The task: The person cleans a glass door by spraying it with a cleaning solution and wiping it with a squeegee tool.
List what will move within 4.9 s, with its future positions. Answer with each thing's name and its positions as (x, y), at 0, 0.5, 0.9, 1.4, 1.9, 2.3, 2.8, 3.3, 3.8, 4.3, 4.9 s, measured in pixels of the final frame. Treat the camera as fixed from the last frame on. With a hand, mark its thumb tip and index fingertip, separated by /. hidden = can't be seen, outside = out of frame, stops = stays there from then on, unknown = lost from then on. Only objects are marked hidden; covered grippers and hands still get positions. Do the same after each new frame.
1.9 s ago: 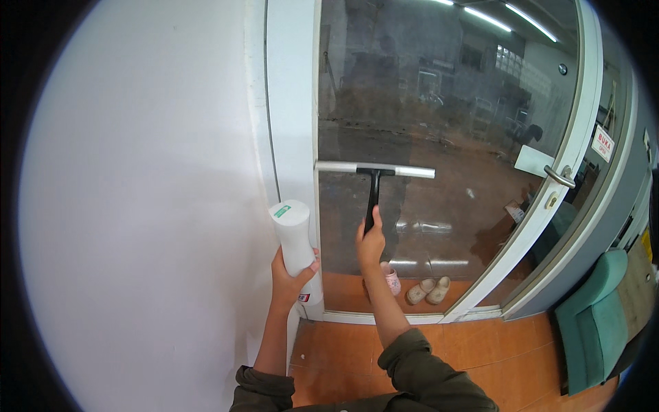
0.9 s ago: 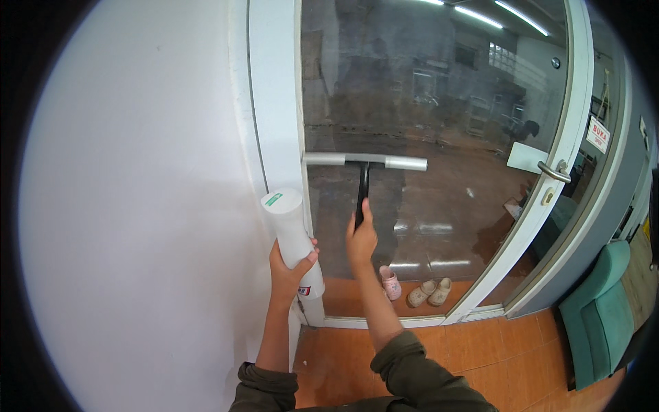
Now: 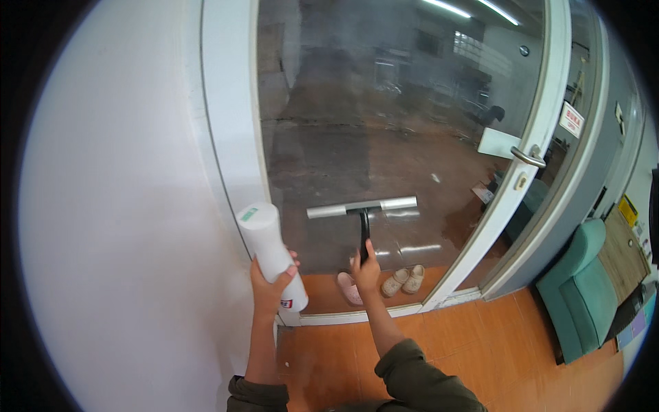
black-handled squeegee: (364, 219) (414, 230) (422, 235) (451, 208) (418, 284) (403, 286) (340, 355) (324, 381) (291, 380) (281, 375) (294, 372)
white spray bottle: (272, 254) (318, 254) (369, 253) (383, 261) (367, 296) (365, 342) (357, 388) (344, 398) (348, 374) (344, 371) (379, 374)
left hand: (293, 267)/(281, 247) (338, 266)/(325, 248) (386, 265)/(372, 247) (400, 271)/(387, 254) (381, 307)/(371, 289) (379, 356)/(374, 333) (367, 402)/(363, 378) (352, 411)/(337, 385) (309, 395)/(307, 382) (297, 390)/(299, 382) (307, 388)/(309, 382)
right hand: (358, 254)/(365, 242) (400, 263)/(414, 251) (413, 260)/(420, 251) (443, 241)/(453, 233) (414, 307)/(421, 297) (396, 322)/(403, 308) (360, 390)/(364, 374) (336, 402)/(340, 384) (337, 371)/(346, 362) (333, 365)/(341, 358) (368, 370)/(376, 364)

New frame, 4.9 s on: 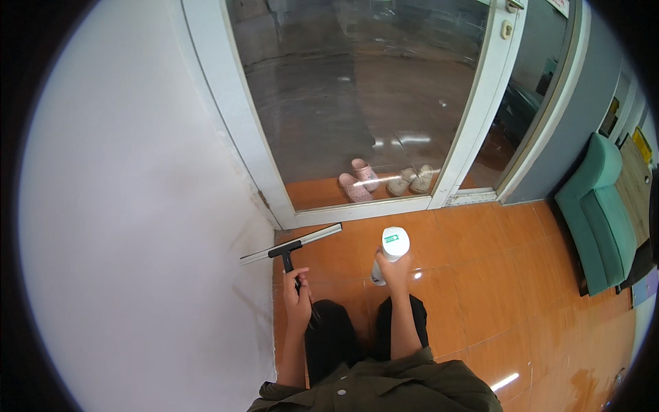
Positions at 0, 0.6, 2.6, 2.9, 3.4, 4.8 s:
black-handled squeegee: (287, 260) (297, 256) (296, 247) (289, 251) (281, 254) (294, 245)
white spray bottle: (390, 254) (402, 265) (385, 256) (384, 256) (350, 265) (400, 252)
left hand: (305, 280)/(307, 271) (311, 279)/(314, 269) (308, 271)/(312, 263) (304, 276)/(308, 267) (300, 279)/(303, 268) (303, 266)/(307, 259)
right hand: (377, 251)/(385, 243) (395, 255)/(401, 254) (378, 250)/(381, 245) (374, 246)/(378, 245) (339, 261)/(342, 254) (393, 244)/(397, 241)

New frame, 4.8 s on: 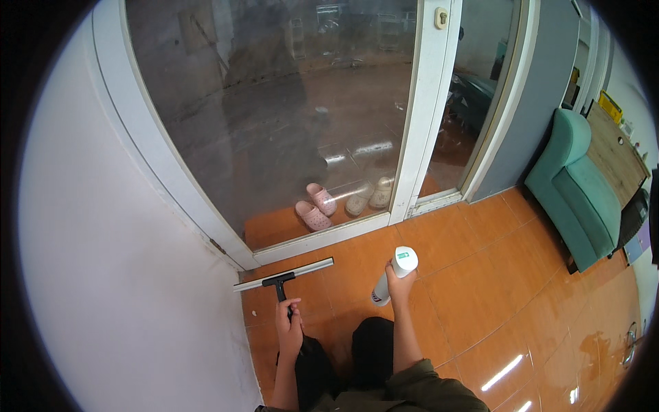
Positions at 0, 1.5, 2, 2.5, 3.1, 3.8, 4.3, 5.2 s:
black-handled squeegee: (280, 288) (274, 244) (233, 72) (243, 115) (270, 200) (302, 133) (342, 129) (364, 162)
white spray bottle: (396, 272) (294, 306) (237, 259) (231, 248) (230, 255) (233, 254) (290, 216) (333, 210)
left hand: (296, 309)/(299, 301) (303, 323)/(290, 285) (251, 270)/(245, 249) (242, 256)/(240, 241) (238, 261)/(239, 248) (248, 258)/(239, 244) (311, 215)/(299, 205) (349, 215)/(336, 206)
right hand: (387, 265)/(391, 261) (298, 292)/(297, 277) (233, 121)/(243, 111) (242, 150)/(250, 147) (281, 222)/(289, 219) (302, 161)/(311, 159) (346, 157)/(350, 159) (366, 186)/(372, 185)

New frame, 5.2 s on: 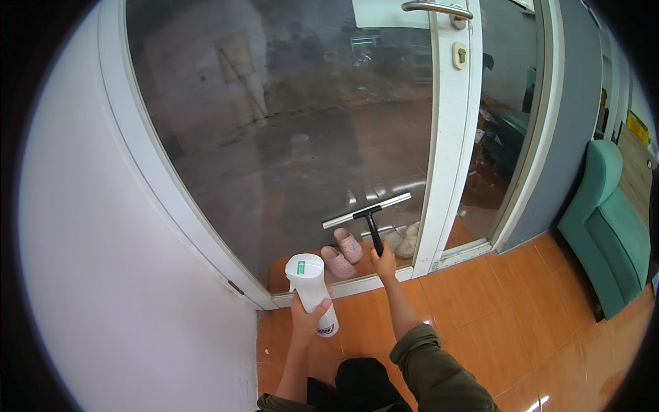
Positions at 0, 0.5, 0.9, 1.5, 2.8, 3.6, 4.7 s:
black-handled squeegee: (371, 222) (384, 156) (379, 202) (388, 240) (360, 266) (324, 274) (305, 297)
white spray bottle: (312, 293) (323, 291) (314, 294) (319, 298) (302, 304) (262, 324) (250, 342)
left hand: (325, 300)/(318, 287) (337, 299)/(328, 282) (330, 302)/(322, 286) (331, 304)/(326, 292) (315, 308)/(305, 297) (275, 325)/(265, 316) (261, 342)/(253, 334)
right hand: (371, 248)/(378, 246) (387, 193)/(395, 190) (379, 227)/(384, 228) (383, 258)/(387, 257) (357, 290)/(361, 287) (326, 296)/(329, 294) (306, 319)/(312, 315)

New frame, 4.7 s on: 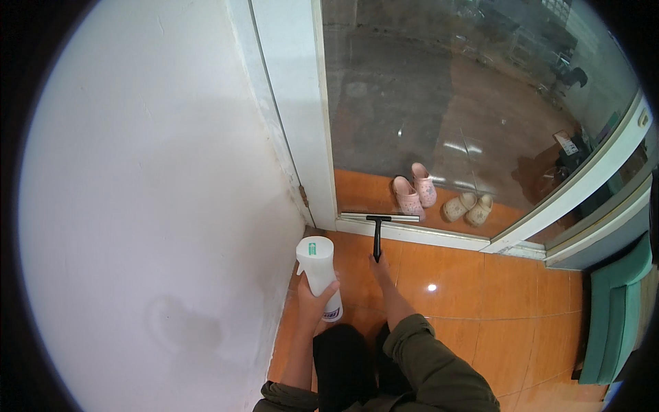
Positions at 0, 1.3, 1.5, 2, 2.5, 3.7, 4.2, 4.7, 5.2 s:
black-handled squeegee: (378, 228) (429, 210) (433, 211) (442, 244) (479, 226) (477, 232) (496, 229) (580, 105) (515, 193)
white spray bottle: (320, 276) (363, 276) (372, 275) (391, 275) (424, 280) (439, 269) (443, 269) (465, 269) (453, 268)
left hand: (338, 282)/(326, 266) (381, 282)/(369, 265) (389, 282)/(377, 266) (406, 282)/(395, 268) (438, 288)/(427, 273) (454, 279)/(443, 261) (459, 278)/(448, 261) (484, 278)/(471, 261) (474, 275)/(461, 257)
right hand: (370, 252)/(376, 249) (419, 237)/(422, 237) (424, 238)/(427, 236) (435, 266)/(439, 265) (468, 247)/(470, 247) (470, 255)/(471, 254) (484, 256)/(491, 254) (570, 140)/(579, 135) (505, 218)/(508, 214)

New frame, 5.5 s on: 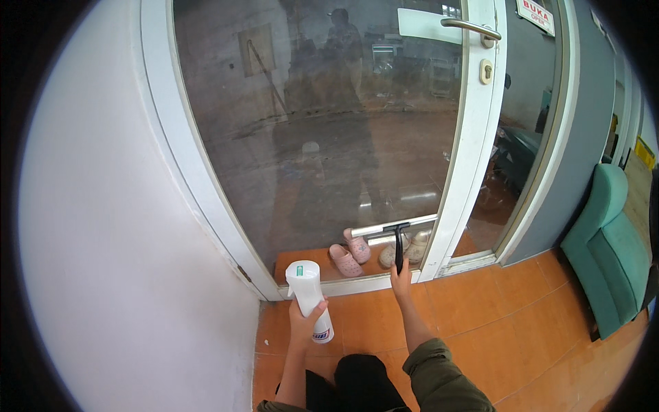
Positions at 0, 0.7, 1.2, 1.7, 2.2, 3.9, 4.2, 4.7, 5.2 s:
black-handled squeegee: (398, 237) (409, 139) (396, 257) (379, 269) (340, 72) (313, 157) (331, 260) (410, 201) (479, 224)
white spray bottle: (309, 299) (311, 292) (315, 295) (314, 301) (307, 291) (260, 274) (269, 274) (292, 291) (368, 307)
left hand: (325, 302)/(317, 291) (327, 297)/(318, 283) (324, 303)/(318, 291) (328, 305)/(319, 293) (328, 294)/(311, 282) (280, 280)/(266, 266) (285, 283)/(273, 267) (317, 302)/(304, 281) (392, 311)/(375, 292)
right hand: (395, 260)/(400, 256) (403, 171)/(411, 172) (384, 281)/(388, 281) (376, 292)/(380, 291) (335, 119)/(340, 116) (309, 190)/(321, 187) (326, 280)/(334, 280) (400, 246)/(404, 247) (461, 269)/(459, 275)

